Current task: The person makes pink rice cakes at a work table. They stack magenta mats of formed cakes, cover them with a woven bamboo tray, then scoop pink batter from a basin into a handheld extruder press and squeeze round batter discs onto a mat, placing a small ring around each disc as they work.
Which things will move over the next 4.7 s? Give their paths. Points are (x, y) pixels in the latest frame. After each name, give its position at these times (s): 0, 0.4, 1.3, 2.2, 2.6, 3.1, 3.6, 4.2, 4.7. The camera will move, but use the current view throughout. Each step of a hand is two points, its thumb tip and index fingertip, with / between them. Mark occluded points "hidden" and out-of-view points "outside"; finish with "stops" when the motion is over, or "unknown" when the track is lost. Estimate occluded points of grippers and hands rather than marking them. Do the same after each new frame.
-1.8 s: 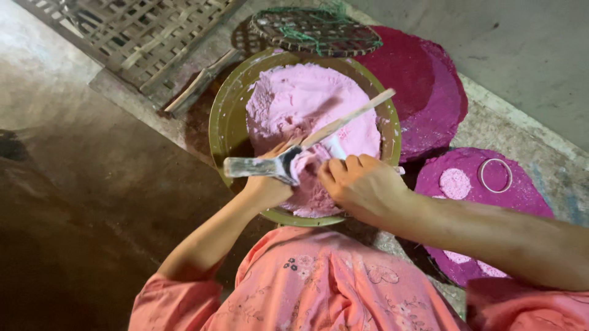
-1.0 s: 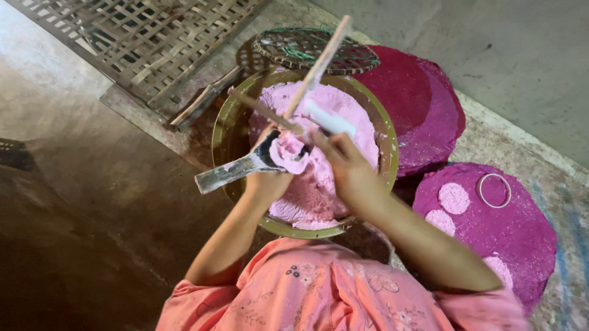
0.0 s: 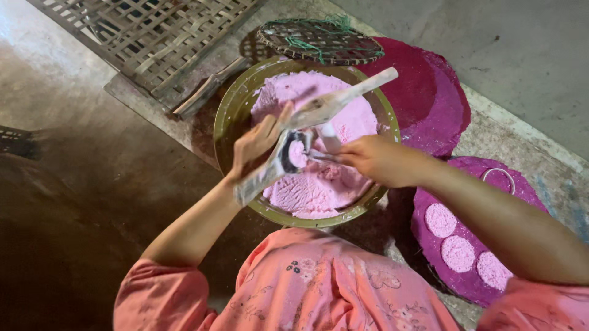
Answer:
handheld wooden extruder press with brass barrel: (294, 147) (261, 148) (371, 168) (450, 259) (507, 251) outside outside (585, 309) (522, 259)
batter-coated metal knife: (324, 155) (314, 149) hidden (301, 191) stops
small white ring: (498, 182) (498, 182) (498, 182) (498, 182) (498, 182) (498, 182) (498, 182) (429, 212) (446, 222)
round magenta mat with pink rice cakes: (479, 230) (479, 230) (479, 230) (479, 230) (479, 230) (454, 224) (479, 234) stops
left hand: (278, 137)/(282, 102) (279, 158)/(275, 124) (333, 201)/(343, 178) (425, 260)/(429, 240) (460, 241)/(476, 223) (418, 164)/(419, 156) (397, 209)/(389, 183) (416, 196)/(412, 192) (458, 197)/(456, 177)
right hand: (345, 166)/(337, 164) (384, 168)/(360, 153) (456, 138)/(435, 79) (478, 290)/(520, 269) outside/(496, 273) outside/(557, 318) outside/(538, 284) outside/(535, 306) (545, 324)/(502, 282)

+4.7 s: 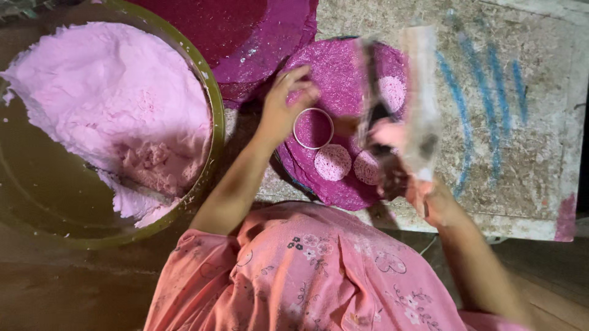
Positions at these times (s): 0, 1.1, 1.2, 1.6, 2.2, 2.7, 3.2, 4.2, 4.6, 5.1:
handheld wooden extruder press with brass barrel: (394, 129) (344, 104) (343, 98) (323, 107) (336, 92) (403, 98) (497, 144) (375, 105) (383, 110) (366, 108)
small white ring: (313, 128) (313, 128) (313, 128) (313, 128) (313, 128) (314, 125) (343, 117) (363, 132) stops
left hand: (312, 94)/(309, 67) (268, 54)/(284, 53) (267, 43)/(283, 44) (249, 48)/(263, 51) (263, 36)/(278, 39) (317, 141)/(313, 81) (335, 140)/(344, 81) (297, 42)/(323, 60) (319, 55)/(331, 71) (302, 47)/(320, 66)
right hand: (417, 189)/(389, 157) (377, 124)/(382, 152) (374, 121)/(377, 140) (359, 128)/(365, 157) (367, 115)/(364, 131) (432, 154)/(396, 129) (511, 207)/(472, 161) (409, 124)/(405, 154) (409, 127)/(418, 146) (394, 123)/(396, 141)

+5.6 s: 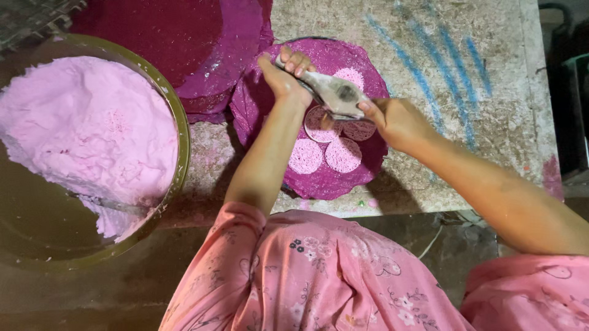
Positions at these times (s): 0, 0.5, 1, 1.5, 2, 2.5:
handheld wooden extruder press with brass barrel: (336, 94) (371, 92) (424, 125) (435, 127) stops
left hand: (265, 48)/(282, 60) (299, 105)/(314, 96) (327, 146)/(332, 139) (311, 121)/(313, 119) (300, 122)/(315, 116) (319, 146)/(320, 93)
right hand: (359, 104)/(367, 118) (400, 129)/(381, 127) (440, 163)/(404, 157) (446, 166)/(411, 159) stops

